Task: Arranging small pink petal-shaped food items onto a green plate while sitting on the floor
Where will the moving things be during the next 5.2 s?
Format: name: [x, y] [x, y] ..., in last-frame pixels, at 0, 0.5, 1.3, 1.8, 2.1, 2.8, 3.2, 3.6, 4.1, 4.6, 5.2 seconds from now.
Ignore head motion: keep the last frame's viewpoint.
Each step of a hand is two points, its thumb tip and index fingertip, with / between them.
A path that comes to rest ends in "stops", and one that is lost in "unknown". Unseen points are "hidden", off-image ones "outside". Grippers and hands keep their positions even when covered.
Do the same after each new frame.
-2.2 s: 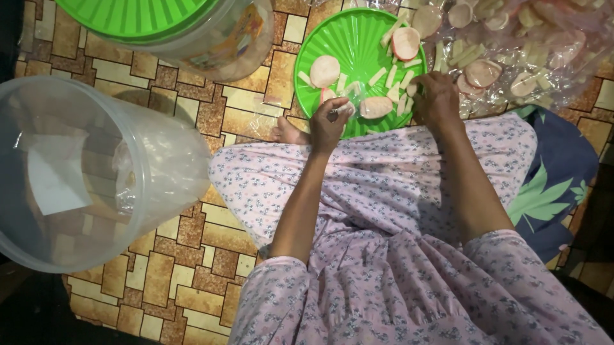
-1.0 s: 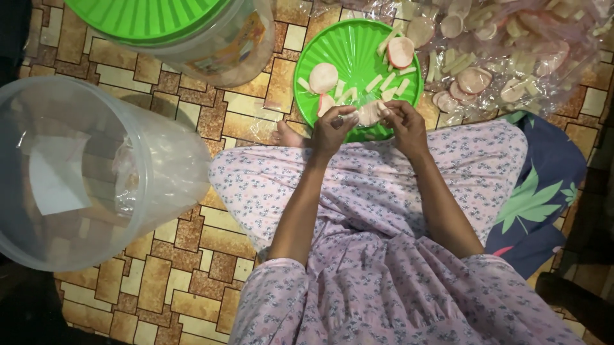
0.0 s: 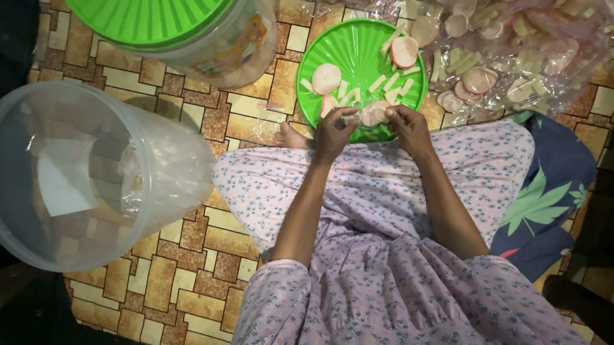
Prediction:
bunch of pale snack sticks: hidden hidden hidden hidden hidden [392, 95] [393, 92] [396, 96] [383, 108] [381, 111] [374, 113]
left hand: [361, 120]/[358, 109] [363, 122]/[363, 110] [370, 133]/[368, 112] [361, 123]/[363, 110] [366, 121]/[353, 94] [350, 115]/[339, 95] [350, 114]/[339, 95] [350, 113]/[340, 95] [352, 115]/[342, 93] [362, 121]/[350, 97] [366, 125]/[350, 98]
right hand: [387, 111]/[383, 113] [383, 114]/[380, 117] [378, 126]/[379, 112] [383, 115]/[387, 110] [380, 115]/[384, 111] [403, 101]/[406, 97] [400, 99]/[400, 86] [396, 102]/[406, 94] [388, 110]/[393, 106] [386, 111]/[391, 107] [380, 116]/[386, 112]

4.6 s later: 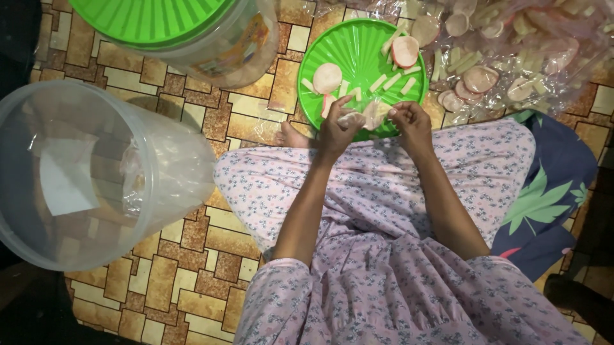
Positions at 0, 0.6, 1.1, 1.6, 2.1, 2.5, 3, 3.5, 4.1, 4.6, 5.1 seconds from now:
left hand: [364, 120]/[351, 96] [368, 125]/[352, 97] [370, 128]/[356, 101] [369, 125]/[361, 107] [373, 126]/[369, 114] [368, 126]/[362, 106] [369, 131]/[365, 110] [368, 125]/[366, 110] [370, 128]/[365, 113] stops
right hand: [388, 110]/[393, 106] [381, 116]/[387, 111] [385, 113]/[387, 108] [384, 115]/[386, 111] [379, 119]/[380, 112] [378, 120]/[382, 109] [382, 116]/[385, 112] [386, 114]/[389, 110] [380, 121]/[386, 111] [377, 120]/[385, 113] [377, 120]/[378, 116]

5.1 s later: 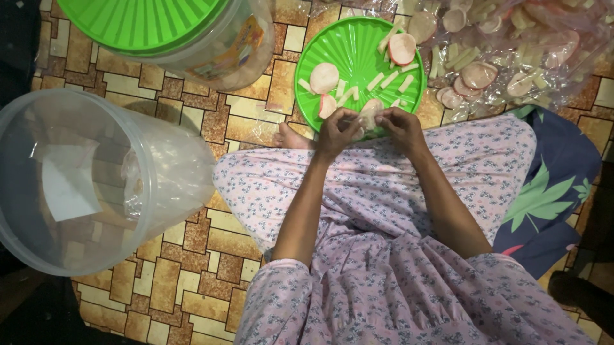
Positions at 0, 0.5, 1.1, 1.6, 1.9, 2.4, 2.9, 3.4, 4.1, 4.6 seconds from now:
small clear plastic bag: [367, 122] [369, 124] [370, 122] [368, 127] [368, 127] [381, 108] hidden hidden hidden hidden
broken red-edged cracker: [327, 105] [327, 105] [327, 105] [327, 105] [327, 105] [327, 105] [327, 105] [327, 105] [326, 106] [349, 104]
left hand: [366, 122]/[361, 116] [367, 124]/[366, 121] [366, 120]/[362, 115] [364, 121]/[360, 122] [363, 119]/[359, 123] [339, 104]/[342, 96] [345, 109]/[347, 102] [322, 103]/[331, 104] [326, 119]/[321, 96] [336, 94]/[326, 77]
right hand: [374, 119]/[376, 115] [369, 128]/[371, 123] [373, 125]/[376, 122] [369, 128]/[371, 125] [371, 127]/[375, 125] [392, 109]/[394, 114] outside [426, 93]/[427, 90] [365, 164]/[363, 158] [356, 168]/[365, 169]

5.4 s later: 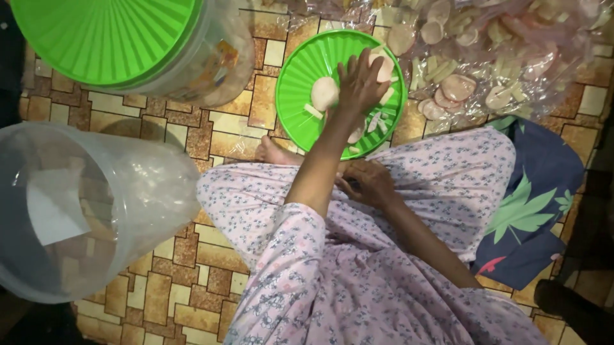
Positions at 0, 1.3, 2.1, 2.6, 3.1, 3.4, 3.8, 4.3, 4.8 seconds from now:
small clear plastic bag: [243, 144] [245, 128] [248, 122] [253, 115] [341, 126] [339, 128] [334, 137] [330, 133] [328, 139]
round red-rimmed cracker: [382, 67] [375, 82] stops
left hand: [391, 82]/[380, 59] [247, 143]/[240, 124] [236, 129]/[240, 132] [238, 123]/[246, 125] [330, 128]/[331, 130] [325, 124]/[330, 129] [328, 132]/[319, 118] [332, 139]/[311, 115] [301, 123]/[302, 120]
right hand: [336, 177]/[345, 177] [319, 207]/[327, 205] [324, 208]/[327, 202] [326, 204]/[328, 199] [353, 132]/[357, 128] [354, 127]/[353, 127] [345, 137]/[344, 137] stops

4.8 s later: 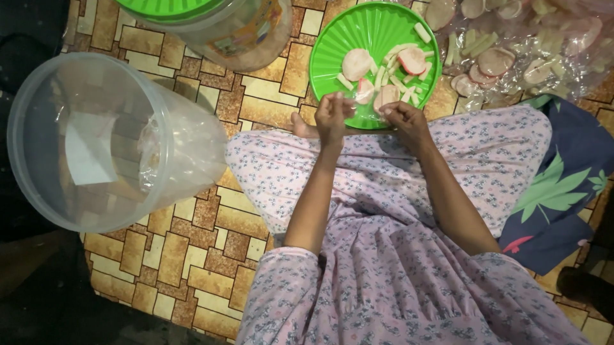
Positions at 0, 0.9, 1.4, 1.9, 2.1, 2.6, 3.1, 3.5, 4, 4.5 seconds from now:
small clear plastic bag: [366, 109] [378, 118] [379, 116] [378, 118] [379, 115] [379, 113] [379, 115] [375, 117] [378, 113] [375, 106]
left hand: [338, 94]/[339, 91] [379, 116]/[378, 113] [380, 116]/[378, 111] [379, 117]/[379, 114] [382, 116]/[380, 113] [380, 114]/[379, 110] [383, 116]/[381, 111] [379, 117]/[379, 114] [372, 116]/[372, 118] [368, 106]/[366, 98]
right hand: [383, 108]/[381, 106] [374, 120]/[376, 115] [378, 120]/[380, 112] [374, 124]/[380, 114] [374, 122]/[380, 113] [375, 118]/[378, 108] [373, 120]/[375, 115] [368, 122]/[370, 117] [379, 114]/[385, 111] [385, 110]/[380, 97]

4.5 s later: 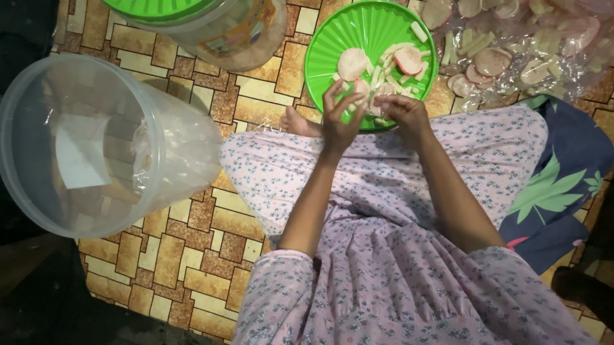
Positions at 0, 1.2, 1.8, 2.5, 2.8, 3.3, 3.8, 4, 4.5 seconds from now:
small clear plastic bag: [372, 103] [376, 109] [373, 105] [352, 87] [354, 87] [357, 87] [356, 88] [356, 89] [362, 98]
left hand: [365, 104]/[363, 96] [373, 115]/[369, 101] [365, 101]/[363, 97] [346, 87]/[344, 88] [348, 88]/[345, 87] [349, 88]/[346, 86] [349, 89]/[345, 86] [350, 89]/[346, 86] [355, 95]/[351, 90]
right hand: [382, 108]/[378, 95] [380, 121]/[373, 114] [376, 109]/[374, 101] [381, 74]/[378, 63] [378, 67]/[379, 68] [387, 87]/[384, 77] [376, 89]/[381, 79] [378, 90]/[386, 82] [392, 99]/[400, 96]

